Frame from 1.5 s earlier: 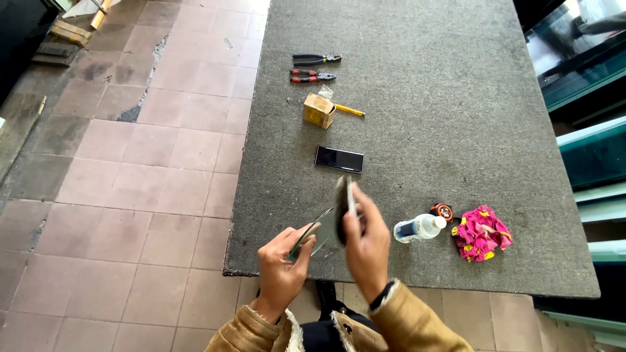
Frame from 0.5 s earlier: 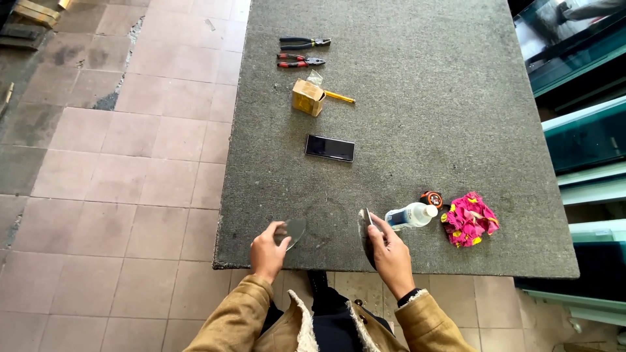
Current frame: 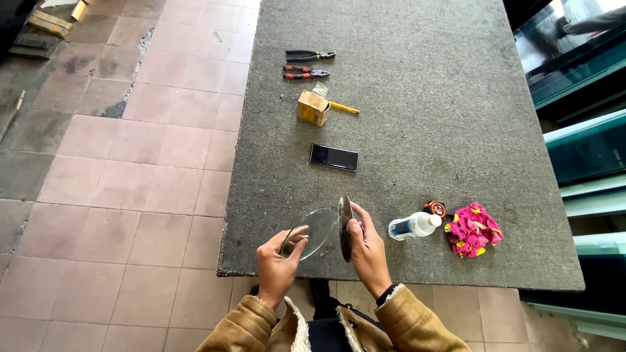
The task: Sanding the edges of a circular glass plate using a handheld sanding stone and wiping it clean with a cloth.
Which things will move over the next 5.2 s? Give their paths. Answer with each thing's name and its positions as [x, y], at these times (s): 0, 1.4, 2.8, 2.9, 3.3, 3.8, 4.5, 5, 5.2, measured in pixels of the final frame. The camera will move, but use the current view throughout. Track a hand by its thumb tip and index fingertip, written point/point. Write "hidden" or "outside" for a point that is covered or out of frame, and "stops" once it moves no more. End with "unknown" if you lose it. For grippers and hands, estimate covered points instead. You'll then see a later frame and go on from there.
round clear glass plate: [310, 235] [315, 239] [320, 239] [324, 232] [325, 236] [313, 245] [291, 234] [297, 233] [297, 233]
half-round grey sanding stone: [346, 228] [367, 220] [338, 216] [349, 211] [346, 216] [351, 221] [358, 235] stops
pink and yellow cloth: [473, 231] [473, 231] [473, 231] [473, 231] [473, 231] [473, 231] [473, 231] [462, 258] [389, 284]
left hand: [307, 240]/[306, 227] [311, 241]/[316, 231] [324, 235]/[319, 240] [326, 235]/[325, 230] [331, 237]/[323, 242] [306, 248]/[315, 235] [295, 262]/[293, 233] [327, 273]/[324, 255] [366, 265]/[368, 257]
right hand: [353, 221]/[350, 205] [369, 215]/[370, 198] [338, 222]/[343, 196] [348, 212]/[352, 190] [338, 228]/[344, 197] [347, 219]/[350, 210] [420, 256]/[418, 256] [450, 256]/[452, 260] [396, 277]/[389, 268]

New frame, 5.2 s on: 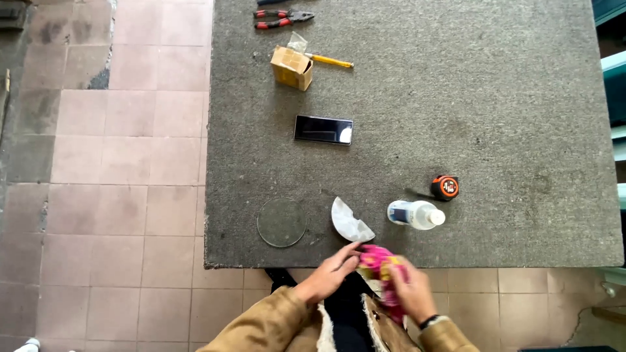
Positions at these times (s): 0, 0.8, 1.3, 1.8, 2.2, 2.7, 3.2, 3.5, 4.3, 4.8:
pink and yellow cloth: [383, 274] [298, 279] [299, 222] [273, 235] [290, 213] [299, 213] [305, 215] [278, 236] [276, 213] [275, 214]
left hand: [355, 259]/[360, 245] [295, 249]/[304, 268] [257, 241]/[236, 215] stops
right hand: [393, 265]/[386, 253] [288, 296]/[293, 259] [304, 224]/[301, 213] [276, 238]/[273, 234] [290, 213]/[289, 208] [299, 211]/[297, 208] [305, 212]/[303, 210] [283, 234]/[280, 233] [277, 215]/[275, 213] [277, 216]/[276, 217]

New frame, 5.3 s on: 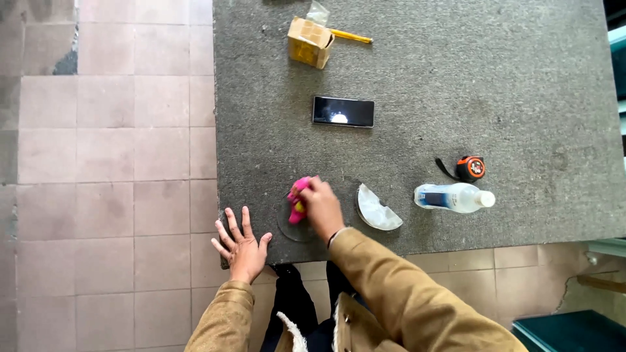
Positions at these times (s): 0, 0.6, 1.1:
pink and yellow cloth: [299, 198] [450, 250] [471, 219]
left hand: [270, 236]/[244, 209] [309, 243]/[310, 191] [319, 233]/[294, 183]
right hand: [302, 202]/[301, 201] [453, 251]/[449, 240] [498, 233]/[524, 228]

